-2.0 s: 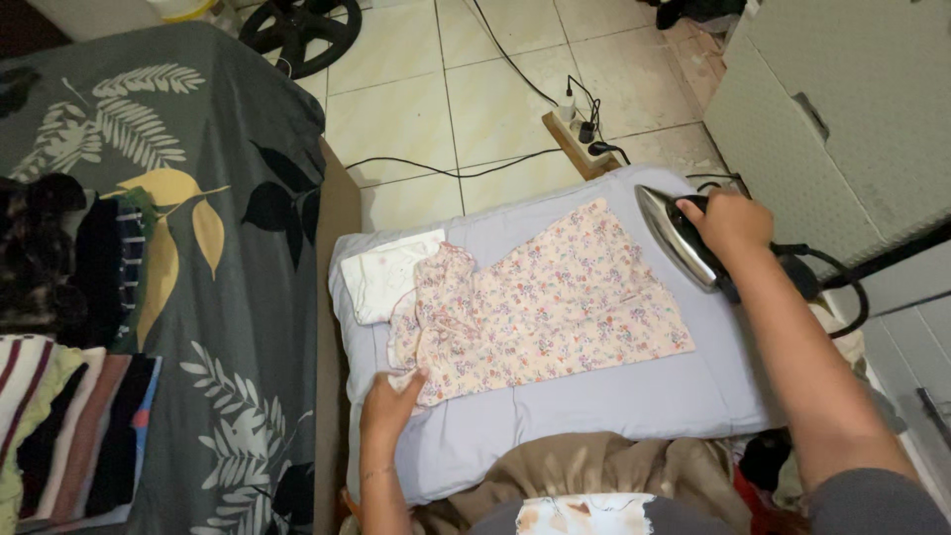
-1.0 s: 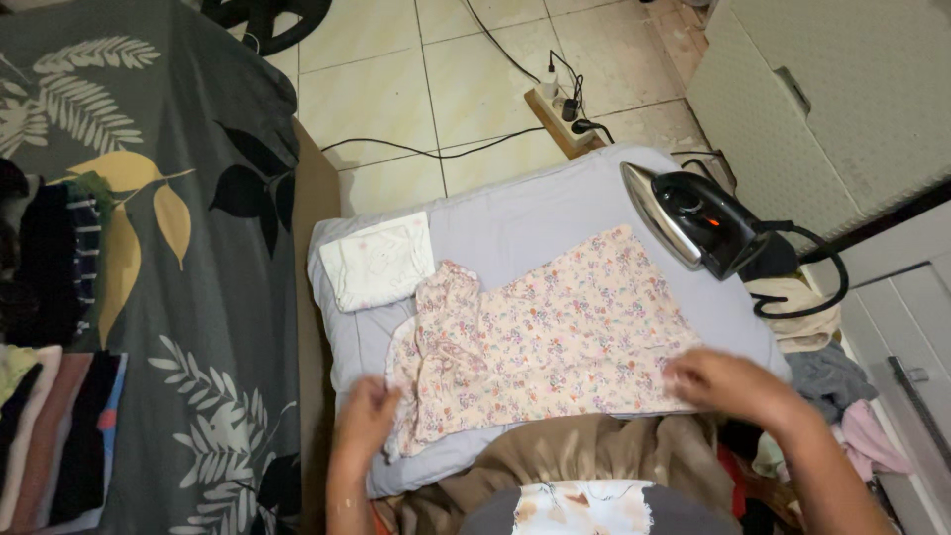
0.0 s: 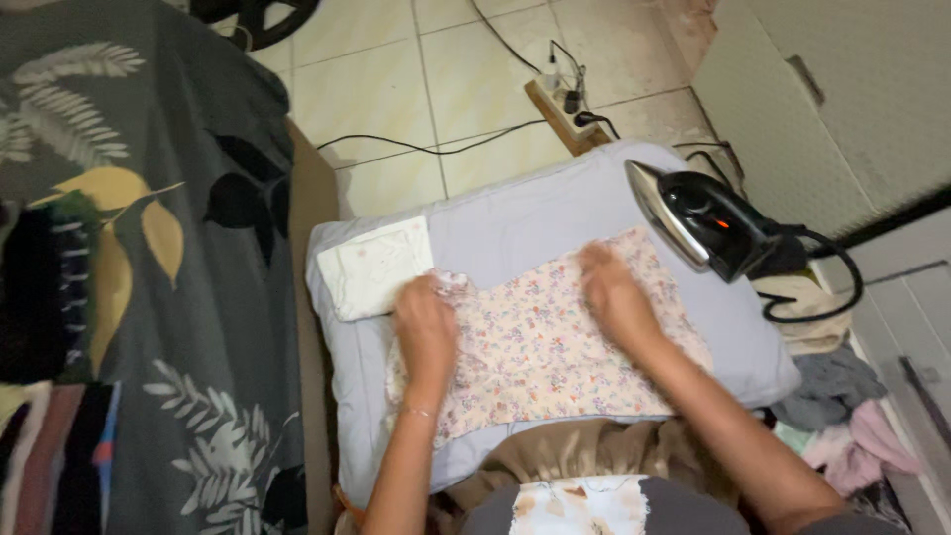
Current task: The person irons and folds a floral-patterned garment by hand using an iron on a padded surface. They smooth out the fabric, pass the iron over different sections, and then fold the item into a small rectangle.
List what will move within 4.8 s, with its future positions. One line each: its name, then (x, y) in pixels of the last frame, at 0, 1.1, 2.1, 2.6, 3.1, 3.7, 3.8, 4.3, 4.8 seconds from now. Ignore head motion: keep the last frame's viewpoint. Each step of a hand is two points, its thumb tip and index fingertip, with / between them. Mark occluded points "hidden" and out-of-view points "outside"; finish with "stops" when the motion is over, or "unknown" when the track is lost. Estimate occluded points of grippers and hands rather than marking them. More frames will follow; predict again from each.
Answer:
pink floral garment: (535, 349) (548, 341) (555, 348) (562, 359) (549, 348) (525, 365) (535, 362) (549, 362) (546, 371)
black clothes iron: (701, 221) (701, 221) (701, 221) (701, 221) (669, 242) (578, 333) (584, 329) (522, 330) (522, 341)
left hand: (441, 303)/(432, 282) (510, 291)/(504, 274) (559, 337)/(544, 294) (494, 322)/(480, 296) (419, 335)/(404, 321) (423, 306)/(420, 294) (421, 305)/(412, 291) (420, 302)/(414, 318) (414, 307)/(413, 317)
right hand: (588, 275)/(586, 256) (579, 279)/(588, 244) (559, 317)/(572, 273) (639, 230)/(654, 190) (649, 215)/(682, 210) (554, 336)/(573, 307) (561, 334)/(572, 309) (493, 329)/(522, 307) (497, 348)/(519, 325)

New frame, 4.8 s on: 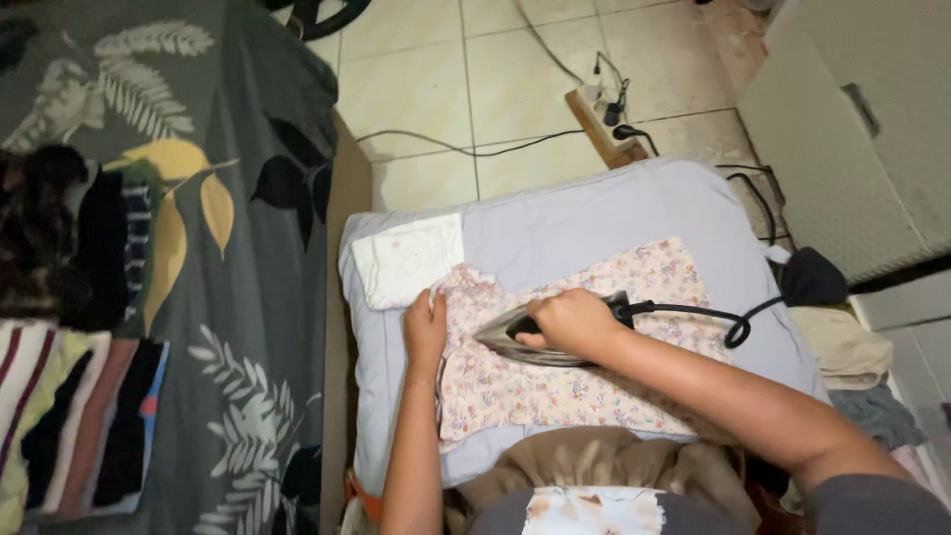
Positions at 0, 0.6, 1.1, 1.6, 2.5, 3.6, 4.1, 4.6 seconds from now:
pink floral garment: (565, 369) (584, 346) (557, 362) (558, 360) (564, 346) (582, 357) (590, 369) (583, 380)
black clothes iron: (547, 333) (701, 289) (537, 316) (522, 318) (651, 296) (715, 239) stops
left hand: (441, 291)/(438, 302) (444, 287)/(439, 302) (443, 332)/(428, 335) (427, 320)/(419, 330) (434, 294)/(414, 277) (468, 313)/(463, 298) (473, 368)/(484, 353) (470, 354)/(456, 355)
right hand: (520, 338)/(544, 319) (675, 281)/(707, 263) (509, 314)/(540, 298) (496, 320)/(525, 301) (623, 278)/(656, 270) (667, 284)/(669, 270) (716, 360)/(715, 351) (758, 376)/(746, 369)

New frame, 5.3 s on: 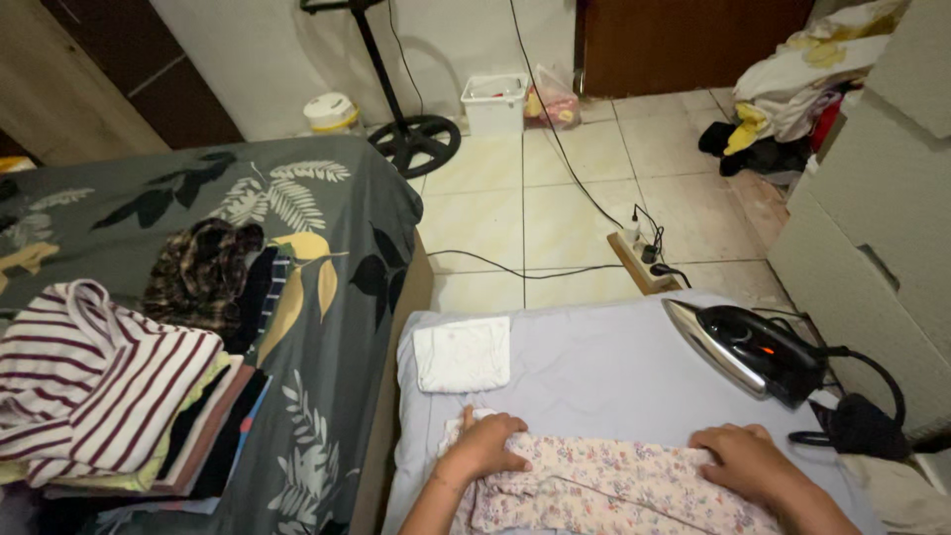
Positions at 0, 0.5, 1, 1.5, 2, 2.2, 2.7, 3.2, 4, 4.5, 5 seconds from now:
pink floral garment: (602, 487) (607, 485) (609, 489) (610, 487) (610, 484) (608, 480) (609, 482) (610, 484) (552, 429) (552, 437) (545, 436)
left hand: (525, 469)/(523, 431) (510, 471)/(508, 447) (511, 474)/(508, 448) (512, 480)/(514, 445) (509, 478)/(510, 445) (510, 478)/(508, 459) (509, 474)/(505, 460) (509, 476)/(506, 463) (483, 462)/(482, 461) (486, 456)/(480, 472) (474, 444)/(473, 463)
right hand: (702, 474)/(694, 458) (743, 473)/(746, 457) (734, 466)/(740, 457) (720, 479)/(722, 461) (726, 473)/(729, 470) (723, 467)/(729, 463) (726, 493)/(727, 468) (724, 482)/(726, 456) (628, 318)/(635, 317) (613, 351)/(625, 323) (568, 397)/(571, 357)

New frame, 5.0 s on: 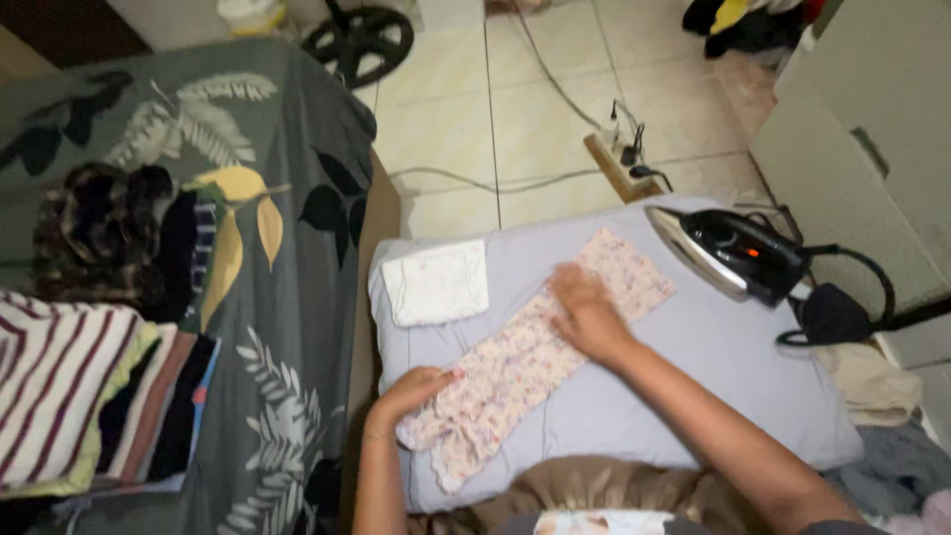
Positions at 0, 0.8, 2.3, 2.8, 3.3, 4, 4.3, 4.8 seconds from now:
pink floral garment: (528, 360) (550, 337) (593, 301) stops
left hand: (455, 372)/(456, 388) (426, 391)/(442, 391) (536, 315)/(531, 307) (525, 306)/(540, 305) (524, 327)/(530, 302) (540, 305)/(538, 295) (531, 320)/(513, 319) (528, 324)/(513, 316)
right hand: (550, 320)/(552, 279) (505, 430)/(469, 386) (579, 343)/(575, 343) (588, 340)/(585, 338) (608, 333)/(642, 291) (539, 398)/(552, 341) (537, 395)/(545, 336) (549, 383)/(532, 337)

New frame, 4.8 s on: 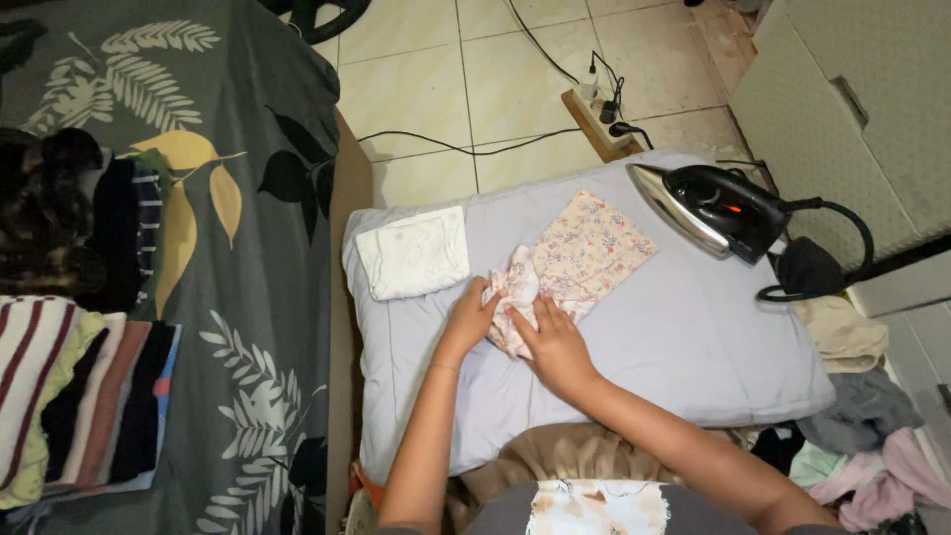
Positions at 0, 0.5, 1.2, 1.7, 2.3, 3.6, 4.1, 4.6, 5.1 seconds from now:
pink floral garment: (572, 272) (555, 281) (552, 287) (545, 327) (555, 329) (576, 298) stops
left hand: (505, 293)/(489, 285) (494, 311)/(482, 312) (483, 321)/(471, 322) (494, 311)/(540, 310) (438, 268)/(504, 246) (469, 299)/(452, 289) (492, 297)/(478, 294) (481, 310)/(461, 296) (652, 324)/(650, 277)
right hand: (528, 352)/(509, 306) (584, 283)/(583, 259) (512, 364)/(490, 314) (554, 377)/(518, 351) (653, 356)/(611, 348) (649, 284)/(653, 260) (644, 298)/(644, 264) (662, 335)/(675, 322) (669, 340)/(676, 334)

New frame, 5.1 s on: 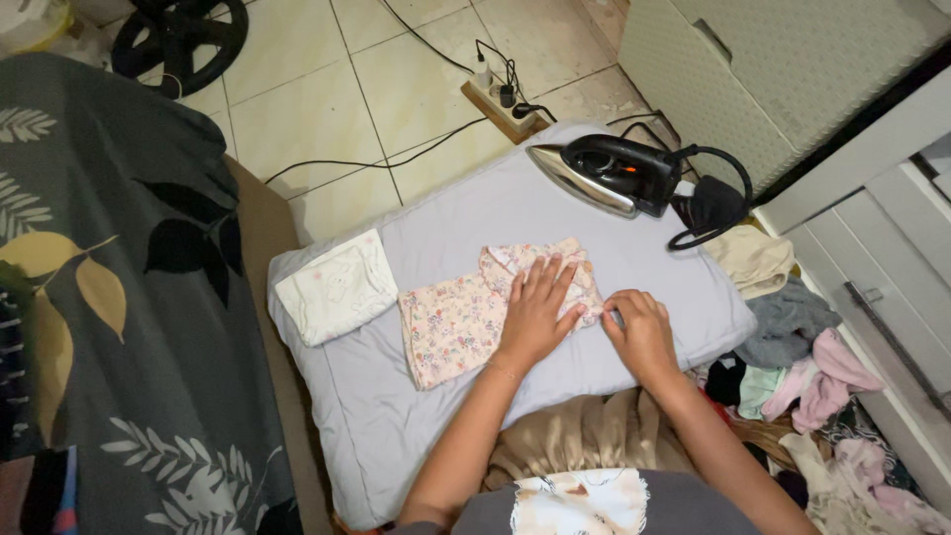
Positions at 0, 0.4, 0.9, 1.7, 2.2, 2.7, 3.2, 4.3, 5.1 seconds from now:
pink floral garment: (490, 309) (494, 306) (491, 306) (498, 303) (498, 303) (498, 303) (498, 303) (494, 296) (444, 313)
black clothes iron: (609, 174) (609, 174) (609, 174) (608, 171) (602, 223) (554, 311) (602, 274) (638, 219) (638, 219)
left hand: (585, 308)/(572, 264) (584, 310)/(567, 261) (585, 338)/(563, 260) (476, 291)/(476, 277) (446, 287)/(455, 278) (415, 277)/(425, 269) (493, 250)/(489, 236) (535, 300)/(512, 264) (448, 298)/(447, 286)
right hand: (605, 318)/(610, 311) (602, 320)/(610, 306) (614, 323)/(617, 308) (614, 160)/(624, 129) (632, 219)/(645, 200) (577, 301)/(576, 291) (616, 246)/(622, 237) (574, 283)/(602, 236) (477, 323)/(458, 302)

